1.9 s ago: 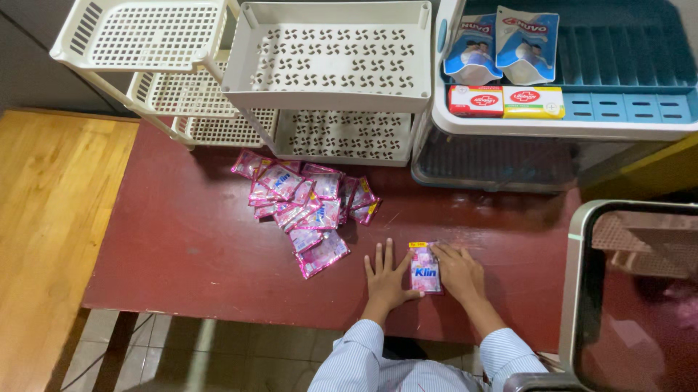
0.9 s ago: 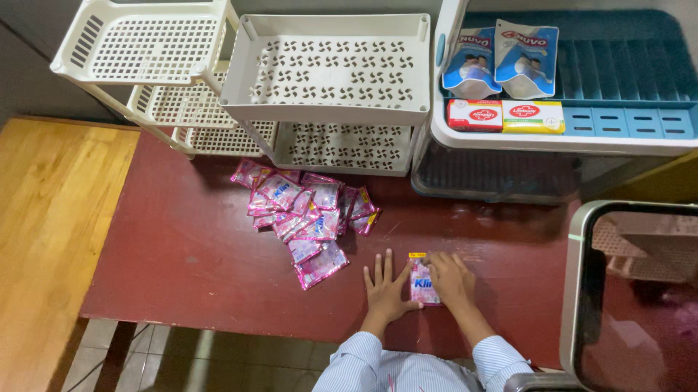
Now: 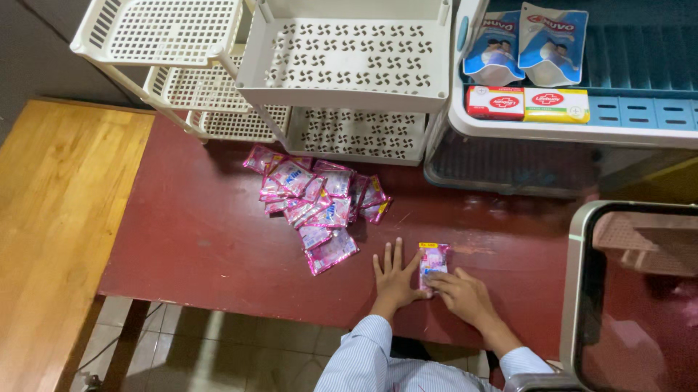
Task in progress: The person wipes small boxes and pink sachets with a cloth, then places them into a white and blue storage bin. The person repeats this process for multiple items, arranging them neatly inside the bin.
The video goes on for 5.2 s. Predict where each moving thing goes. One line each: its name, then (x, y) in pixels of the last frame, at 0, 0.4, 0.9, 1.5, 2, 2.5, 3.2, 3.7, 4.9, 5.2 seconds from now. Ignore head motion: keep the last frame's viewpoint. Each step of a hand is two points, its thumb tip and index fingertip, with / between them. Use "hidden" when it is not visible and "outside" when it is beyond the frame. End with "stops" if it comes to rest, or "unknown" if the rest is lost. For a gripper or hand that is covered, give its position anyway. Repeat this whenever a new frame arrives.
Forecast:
pink Klin sachet: (433, 268) (433, 270) (435, 270) (434, 270) (434, 270) (434, 269) (437, 269) (437, 272) (445, 281) (448, 279)
gray cloth: (432, 285) (432, 288) (438, 281) (436, 280) (432, 279) (434, 283) (457, 264) (474, 272) (468, 275) (462, 272)
left hand: (430, 298)/(421, 250) (429, 301)/(420, 252) (431, 301)/(422, 253) (431, 301)/(421, 252) (430, 300)/(422, 251) (431, 299)/(421, 250) (430, 300)/(422, 251) (440, 291)/(437, 264) stops
right hand: (441, 288)/(428, 278) (436, 296)/(427, 287) (446, 292)/(436, 285) (444, 287)/(434, 278) (435, 286)/(426, 277) (442, 294)/(430, 282) (456, 275)/(447, 266) (472, 284)/(471, 272) (464, 292)/(471, 281) (460, 288)/(462, 273)

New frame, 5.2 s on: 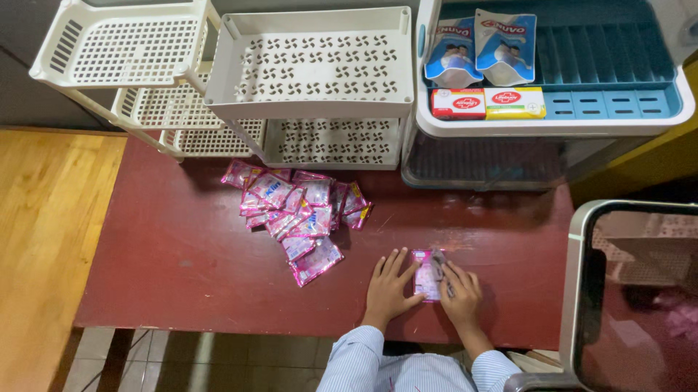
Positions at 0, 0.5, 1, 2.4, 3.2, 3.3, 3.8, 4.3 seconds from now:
pink Klin sachet: (428, 274) (426, 275) (429, 276) (574, 119) (553, 51) stops
pink Klin sachet: (312, 223) (312, 223) (312, 223) (312, 223) (312, 223) (312, 223) (322, 236) (436, 274)
gray cloth: (441, 267) (421, 279) (432, 275) (476, 260) (474, 259) (473, 257) (473, 258) (469, 262)
left hand: (422, 296)/(417, 262) (421, 297)/(414, 264) (423, 299)/(417, 265) (555, 132)/(561, 96) (509, 151)/(507, 109) (433, 187)/(423, 159) (333, 247)/(316, 232) (434, 303)/(438, 287)
right hand: (440, 282)/(440, 268) (432, 294)/(429, 283) (438, 286)/(435, 277) (477, 276)/(477, 266) stops

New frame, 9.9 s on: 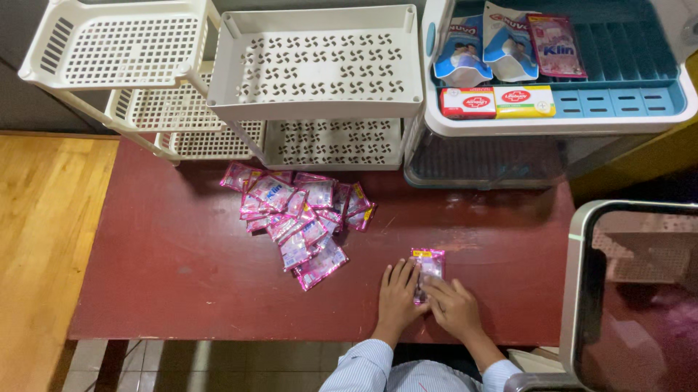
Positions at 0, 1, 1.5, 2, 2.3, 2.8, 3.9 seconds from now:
gray cloth: (425, 284) (466, 278) (466, 278) (428, 281) (422, 255) (428, 259) (422, 278)
left hand: (430, 298)/(418, 263) (447, 297)/(432, 273) (411, 277)/(392, 258) (418, 290)/(413, 252) stops
right hand: (431, 295)/(424, 283) (471, 290)/(466, 276) (469, 289)/(465, 276) (434, 289)/(430, 279) (424, 264)/(419, 248) (428, 269)/(422, 256) (425, 285)/(418, 273)

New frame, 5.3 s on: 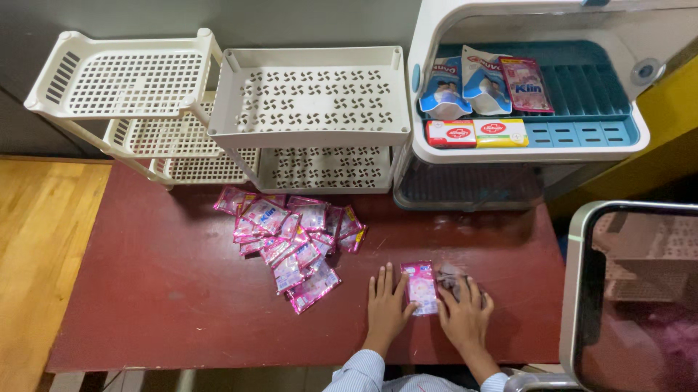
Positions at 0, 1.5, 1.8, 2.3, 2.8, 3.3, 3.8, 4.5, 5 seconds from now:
pink Klin sachet: (419, 287) (606, 114) (576, 98) (564, 82) (562, 83) (564, 84) (560, 89) stops
pink Klin sachet: (313, 289) (313, 289) (313, 289) (313, 289) (313, 289) (313, 289) (313, 289) (340, 286) (402, 282)
gray cloth: (452, 282) (470, 291) (470, 291) (470, 291) (470, 291) (470, 291) (470, 291) (459, 284) (455, 283)
left hand: (419, 304)/(404, 271) (420, 302)/(403, 270) (420, 302)/(403, 270) (420, 301)/(403, 271) (419, 302)/(404, 271) (419, 300)/(404, 272) (394, 289)/(383, 267) (368, 294)/(345, 286) (388, 289)/(375, 284)
right hand: (438, 303)/(442, 286) (630, 143)/(660, 116) (578, 139)/(574, 104) (551, 127)/(561, 96) (536, 130)/(538, 109) (532, 130)/(534, 116) (418, 269)/(428, 244) (437, 296)/(453, 275) (449, 298)/(457, 282)

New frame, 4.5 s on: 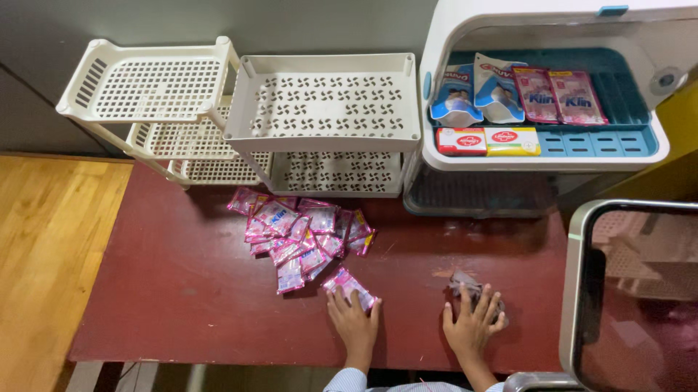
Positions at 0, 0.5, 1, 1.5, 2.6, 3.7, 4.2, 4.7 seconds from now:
pink Klin sachet: (351, 291) (413, 289) (422, 288) (428, 290) (431, 289) stops
gray cloth: (471, 294) (467, 293) (449, 299) (436, 305) (440, 272) (432, 293) (434, 302) (429, 297)
left hand: (379, 301)/(356, 292) (399, 297)/(386, 291) (413, 310)/(410, 287) (429, 318)/(417, 277) (431, 317)/(418, 267) (434, 311)/(419, 260) stops
right hand: (448, 306)/(465, 285) (461, 308)/(469, 292) (452, 299)/(453, 291) (436, 318)/(436, 300) (435, 283)/(432, 266) (432, 303)/(428, 287) (436, 309)/(429, 298) (427, 305)/(422, 293)

